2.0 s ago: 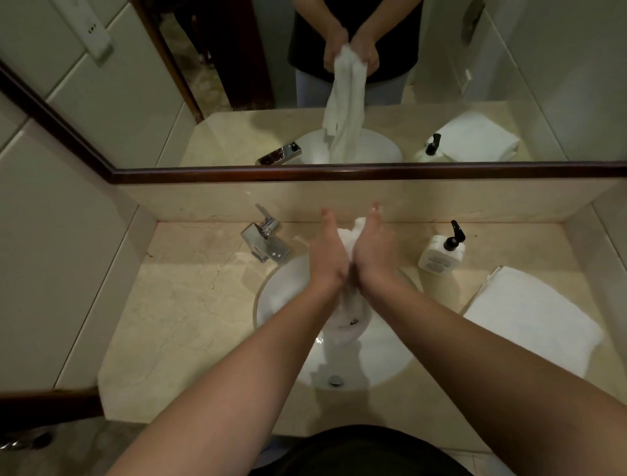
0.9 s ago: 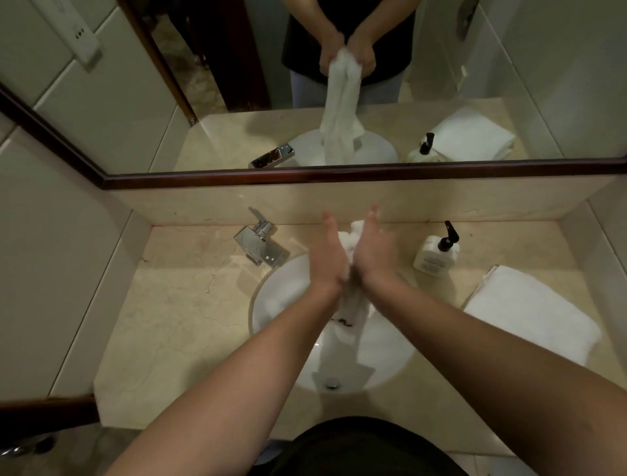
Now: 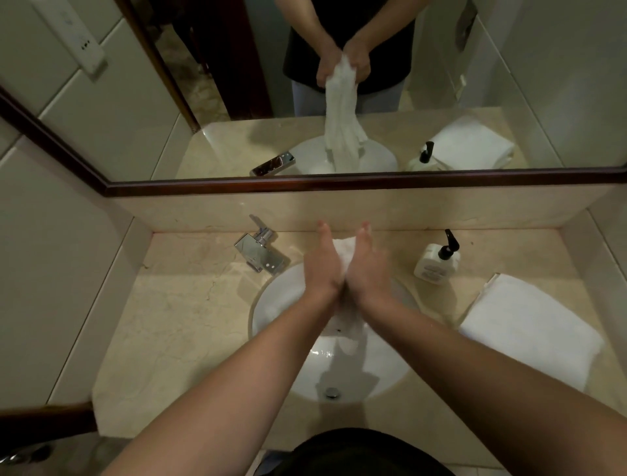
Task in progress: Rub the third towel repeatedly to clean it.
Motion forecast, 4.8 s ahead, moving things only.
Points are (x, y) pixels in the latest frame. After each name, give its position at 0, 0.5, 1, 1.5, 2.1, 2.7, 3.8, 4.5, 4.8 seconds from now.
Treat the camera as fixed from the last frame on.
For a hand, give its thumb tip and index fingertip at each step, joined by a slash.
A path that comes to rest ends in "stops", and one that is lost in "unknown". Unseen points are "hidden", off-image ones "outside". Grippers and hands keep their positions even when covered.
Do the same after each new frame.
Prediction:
white towel with red flower emblem: (346, 294) (335, 300) (355, 288) (344, 303) (335, 321) (324, 332) (329, 324) (339, 306) (344, 297)
left hand: (326, 216)/(353, 248) (314, 213)/(343, 246) (331, 220)/(363, 255) (318, 229)/(346, 256) (304, 268)/(308, 289) (306, 320)/(305, 321) (313, 318)/(308, 327) (314, 268)/(318, 274) (331, 256)/(336, 265)
right hand: (366, 219)/(344, 247) (361, 219)/(336, 249) (373, 215)/(345, 246) (362, 229)/(336, 255) (344, 277)/(346, 292) (338, 308)/(351, 308) (343, 322)/(348, 326) (371, 261)/(366, 268) (358, 240)/(351, 257)

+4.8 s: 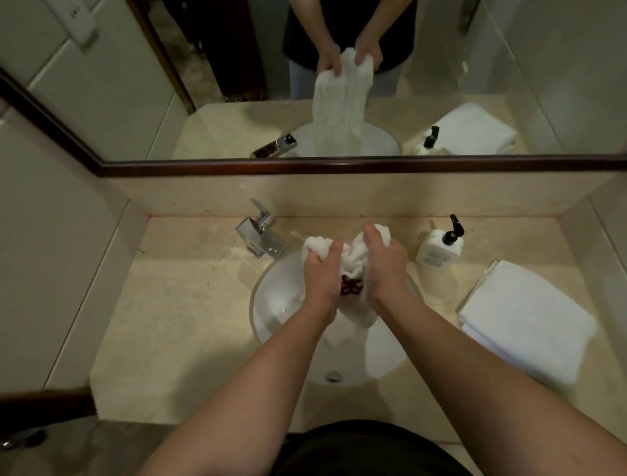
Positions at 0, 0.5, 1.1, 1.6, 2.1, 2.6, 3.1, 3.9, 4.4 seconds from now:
white towel with red flower emblem: (352, 280) (352, 274) (347, 277) (352, 271) (335, 282) (350, 282) (340, 282) (319, 290) (285, 296)
left hand: (339, 238)/(343, 248) (344, 232)/(338, 236) (345, 234)/(335, 242) (347, 227)/(336, 235) (305, 209)/(331, 241) (321, 214)/(349, 244) (312, 213)/(344, 241) (310, 254)/(300, 268) (267, 263)/(258, 269)
right hand: (367, 222)/(360, 239) (376, 216)/(365, 230) (365, 225)/(366, 232) (361, 222)/(362, 224) (342, 214)/(336, 255) (358, 202)/(344, 240) (355, 210)/(337, 237) (326, 220)/(300, 260) (275, 228)/(253, 269)

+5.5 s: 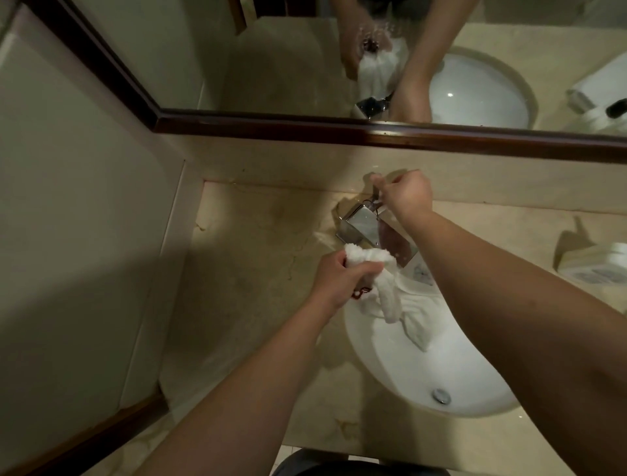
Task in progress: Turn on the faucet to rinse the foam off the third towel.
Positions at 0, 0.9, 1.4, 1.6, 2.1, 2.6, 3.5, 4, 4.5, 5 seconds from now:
white towel with red flower emblem: (392, 292) (486, 327) (592, 390) (603, 389) (611, 375) outside outside (597, 384) (588, 359) (466, 350)
left hand: (380, 267)/(370, 264) (480, 327)/(481, 290) outside outside outside outside outside outside (551, 264)/(554, 292) (445, 296)/(444, 308)
right hand: (369, 172)/(381, 196) (498, 239)/(491, 268) (595, 297)/(580, 296) outside outside/(598, 308) outside outside outside outside (543, 322)/(535, 331)

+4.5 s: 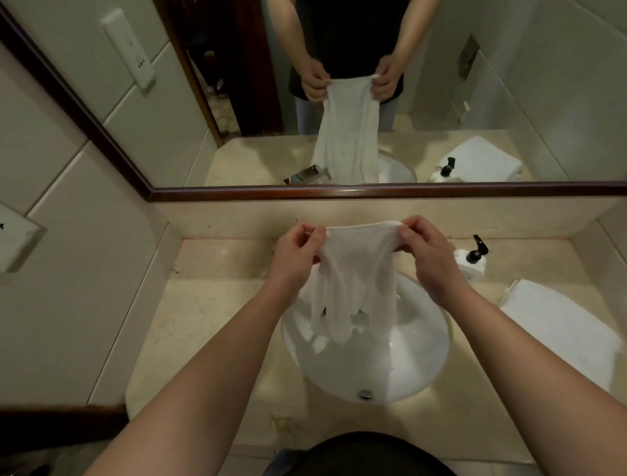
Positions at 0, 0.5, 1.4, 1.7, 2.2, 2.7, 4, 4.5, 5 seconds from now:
white towel with red flower emblem: (357, 278) (338, 315) (352, 310) (349, 313) (348, 305) (348, 310) (348, 310) (328, 302) (336, 310)
left hand: (323, 227)/(326, 240) (320, 280)/(319, 287) (335, 309)/(330, 305) (339, 315)/(332, 310) (338, 285)/(338, 290) (344, 298)/(341, 289) (338, 282)/(341, 289) (316, 285)/(322, 288) (330, 294)/(333, 298)
right hand: (398, 228)/(395, 238) (382, 289)/(377, 296) (364, 311)/(371, 311) (359, 312)/(364, 316) (366, 291)/(361, 292) (354, 296)/(352, 289) (354, 285)/(352, 293) (330, 279)/(333, 278) (341, 289)/(341, 294)

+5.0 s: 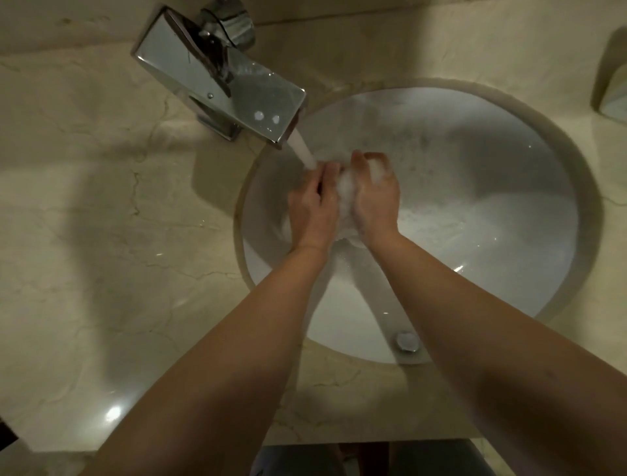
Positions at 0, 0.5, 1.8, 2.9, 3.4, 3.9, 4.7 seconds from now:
white towel with red flower emblem: (345, 196) (346, 179) (347, 180) (344, 200) (344, 171) (353, 189) (347, 207)
left hand: (331, 166)/(338, 172) (324, 161)/(324, 155) (330, 138)/(324, 148) (340, 168)/(324, 141) unknown
right hand: (355, 153)/(352, 161) (360, 151)/(359, 149) (373, 146)/(373, 166) (359, 167)/(357, 147) (350, 149)/(353, 157) (357, 138)/(356, 165) (370, 149)/(366, 173)

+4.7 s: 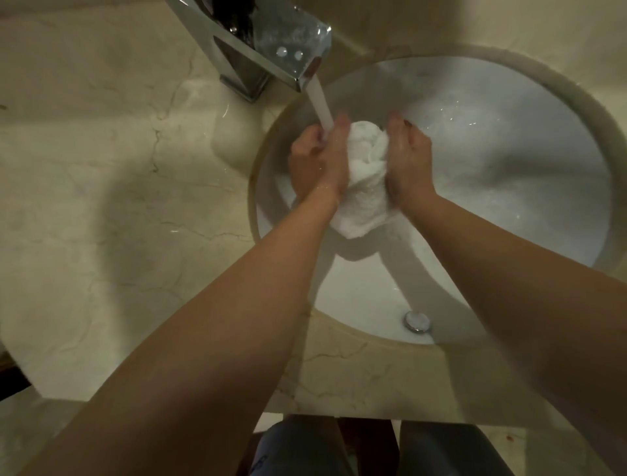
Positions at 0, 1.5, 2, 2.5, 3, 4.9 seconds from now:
white towel with red flower emblem: (363, 179) (365, 148) (365, 179) (363, 162) (349, 143) (349, 150)
left hand: (345, 114)/(344, 145) (363, 129)/(355, 121) (363, 115)/(360, 129) (360, 126)/(316, 158) (329, 105)/(341, 118) (354, 135)/(306, 146)
right hand: (391, 120)/(385, 145) (367, 128)/(376, 131) (369, 121)/(373, 134) (370, 131)/(369, 141) (372, 140)/(383, 104) (373, 128)/(388, 124)

